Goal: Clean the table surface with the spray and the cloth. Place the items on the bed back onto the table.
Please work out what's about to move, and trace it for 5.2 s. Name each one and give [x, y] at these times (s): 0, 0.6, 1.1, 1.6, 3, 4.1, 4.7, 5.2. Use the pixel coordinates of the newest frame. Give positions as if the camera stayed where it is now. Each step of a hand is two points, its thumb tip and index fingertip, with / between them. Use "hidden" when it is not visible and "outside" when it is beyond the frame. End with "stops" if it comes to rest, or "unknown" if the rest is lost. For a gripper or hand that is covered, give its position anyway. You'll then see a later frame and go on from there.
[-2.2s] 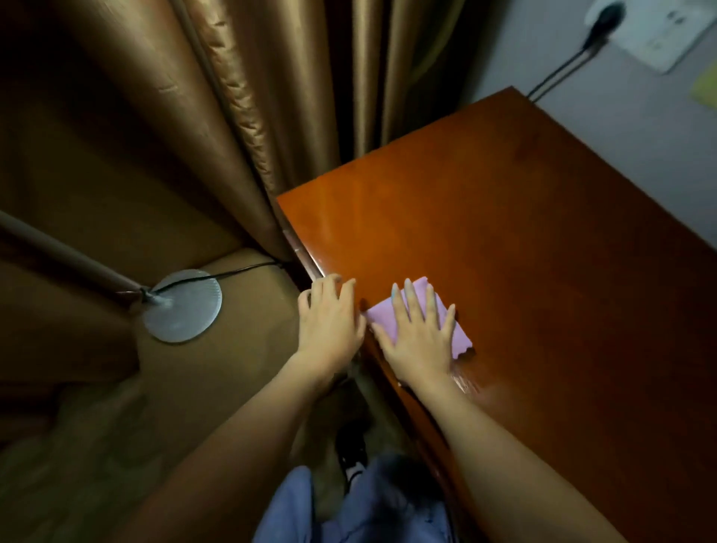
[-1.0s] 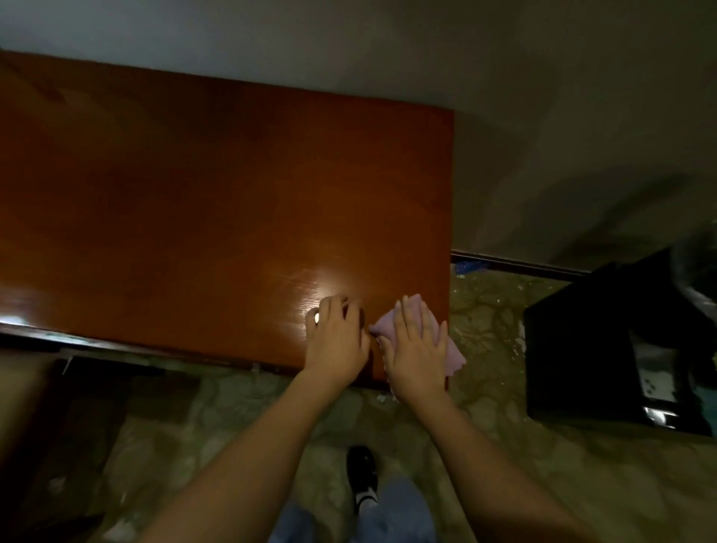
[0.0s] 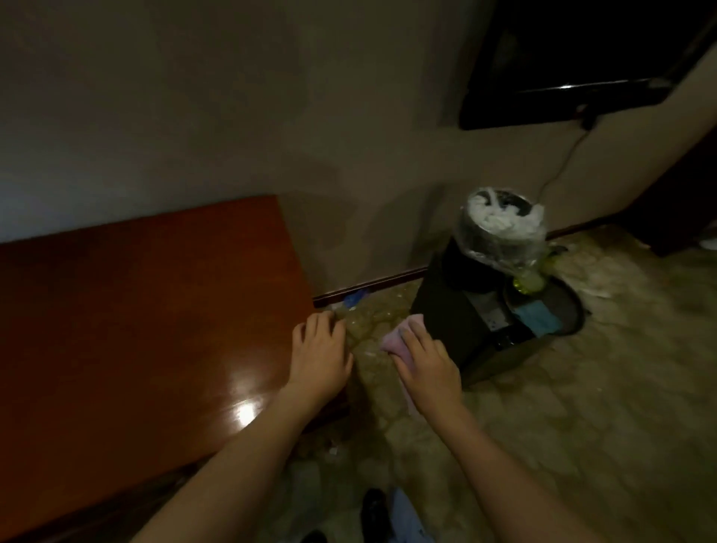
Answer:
pink cleaning cloth: [404, 341] [643, 354] [693, 325] [643, 249] [565, 306] hidden hidden hidden
left hand: [354, 343]/[347, 311] [562, 329]/[563, 300] [612, 311]/[609, 290] [606, 249]/[595, 238] [551, 295]/[538, 290] outside unknown
right hand: [390, 357]/[398, 326] [626, 364]/[639, 342] [675, 333]/[683, 319] [637, 252]/[633, 249] [581, 307]/[568, 298] [707, 479]/[671, 464] unknown

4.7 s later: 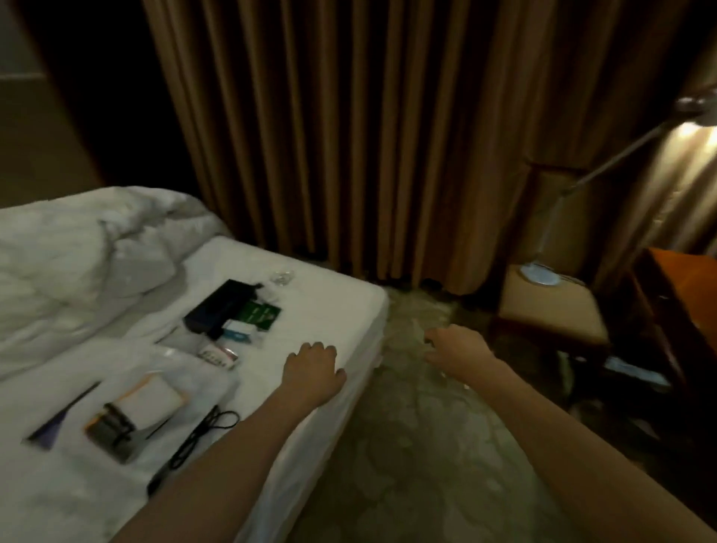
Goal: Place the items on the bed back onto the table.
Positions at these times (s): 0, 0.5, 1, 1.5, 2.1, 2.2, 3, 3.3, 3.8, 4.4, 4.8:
white remote control: [267, 294] [267, 294] [267, 294] [267, 294] [262, 289] [262, 290] [265, 251] [288, 219] [432, 214] outside outside
clear glass ashtray: [281, 277] [281, 277] [281, 277] [281, 277] [280, 275] [281, 277] [288, 241] [316, 213] [451, 227] outside outside
left hand: [344, 362]/[333, 350] [290, 303]/[277, 301] [281, 268]/[273, 273] [272, 259]/[260, 266] [271, 286]/[259, 292] [273, 288]/[255, 292] [276, 254]/[262, 255] [297, 226]/[284, 223] [432, 228]/[427, 219] [708, 373]/[704, 348] outside
right hand: [420, 345]/[424, 337] [343, 272]/[344, 268] [314, 249]/[317, 248] [291, 243]/[295, 245] [285, 273]/[288, 268] [286, 275]/[289, 274] [297, 243]/[293, 239] [325, 216]/[324, 213] [463, 233]/[462, 228] outside outside

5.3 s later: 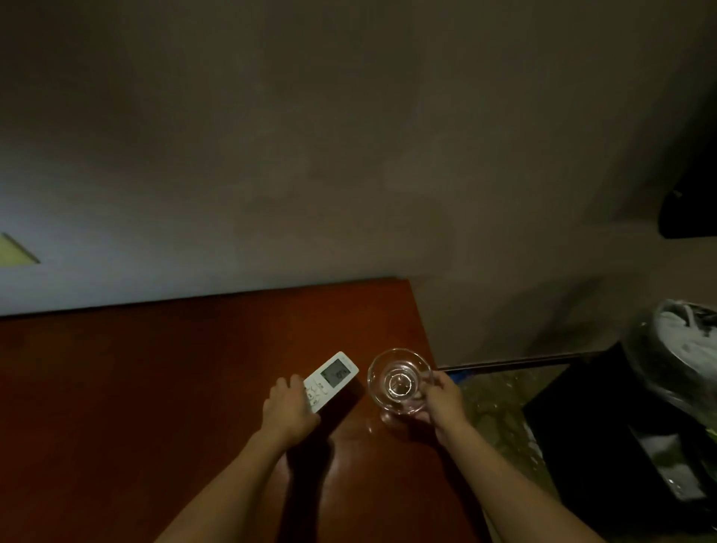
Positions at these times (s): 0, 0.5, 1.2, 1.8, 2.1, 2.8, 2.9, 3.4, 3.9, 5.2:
white remote control: [325, 384] [342, 374] [348, 372] [326, 375] stops
clear glass ashtray: [400, 381] [393, 349] [396, 352] [433, 389] hidden hidden hidden hidden hidden hidden
left hand: [317, 407]/[304, 376] [328, 385]/[330, 356] [335, 379]/[335, 346] [629, 525]/[633, 480] outside unknown
right hand: [423, 384]/[416, 377] [415, 365]/[410, 359] [420, 371]/[419, 369] outside unknown

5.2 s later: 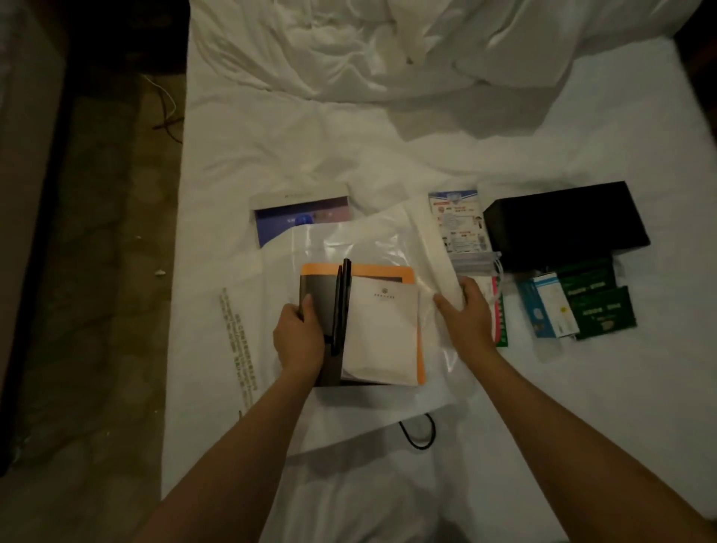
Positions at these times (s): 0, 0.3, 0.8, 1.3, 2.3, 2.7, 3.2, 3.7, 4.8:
notepad stack with orange folder and pens: [362, 326] [372, 321] [490, 320] outside hidden hidden hidden hidden hidden
white bag with gold logo: [358, 336] [373, 332] [580, 425] hidden hidden hidden hidden outside outside
left hand: [303, 294]/[308, 317] [303, 284]/[310, 311] [397, 207]/[378, 257] unknown
right hand: [438, 294]/[446, 281] [467, 285]/[477, 273] outside unknown

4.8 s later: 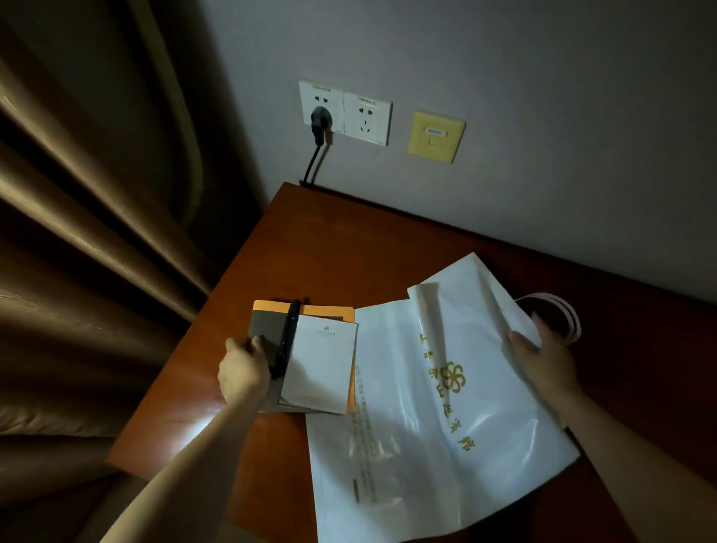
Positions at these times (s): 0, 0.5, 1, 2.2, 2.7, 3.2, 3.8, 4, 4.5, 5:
notepad stack with orange folder and pens: [303, 357] [327, 361] [327, 361] [327, 361] [327, 361] [327, 361] [327, 361] [327, 361] [320, 360] [314, 355]
white bag with gold logo: [431, 409] [434, 399] [435, 400] [586, 325] [497, 428] [500, 422] [495, 422] [505, 422] [525, 428] [525, 428]
left hand: [253, 337]/[245, 346] [396, 301]/[393, 282] [443, 308]/[429, 285] [495, 196]/[488, 212] [396, 435]/[382, 429] [405, 419]/[395, 412] [445, 449]/[438, 409] [432, 412]/[421, 380] [286, 350]/[246, 348] [284, 344]/[254, 348]
right hand: [509, 330]/[531, 312] [568, 403]/[586, 399] [541, 461]/[576, 482] outside outside [630, 536]/[622, 542] [589, 498]/[579, 480] [558, 460]/[554, 438] [374, 369]/[386, 349] [362, 359]/[360, 340]

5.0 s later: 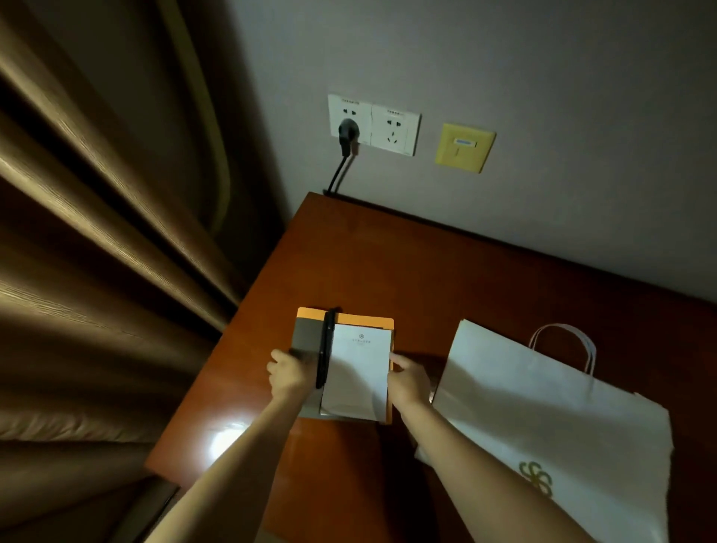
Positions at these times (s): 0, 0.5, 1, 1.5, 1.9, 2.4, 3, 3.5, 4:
notepad stack with orange folder and pens: [344, 365] [340, 375] [454, 379] [493, 357] [532, 378] [591, 467] [558, 459] stops
white bag with gold logo: [555, 431] [555, 431] [555, 431] [555, 431] [555, 431] [555, 431] [544, 446] stops
left hand: [314, 355]/[284, 358] [294, 386]/[292, 360] [403, 362]/[398, 339] [422, 331]/[419, 302] [462, 350]/[456, 321] [532, 433]/[518, 403] [453, 423]/[437, 399] [429, 428]/[427, 427] [436, 428]/[427, 416]
right hand: [392, 370]/[389, 350] [393, 382]/[392, 381] [500, 395]/[491, 387] [536, 369]/[535, 365] [580, 391]/[577, 378] [647, 502]/[634, 481] [682, 528]/[695, 536] [676, 503]/[666, 487] [694, 498]/[677, 490]

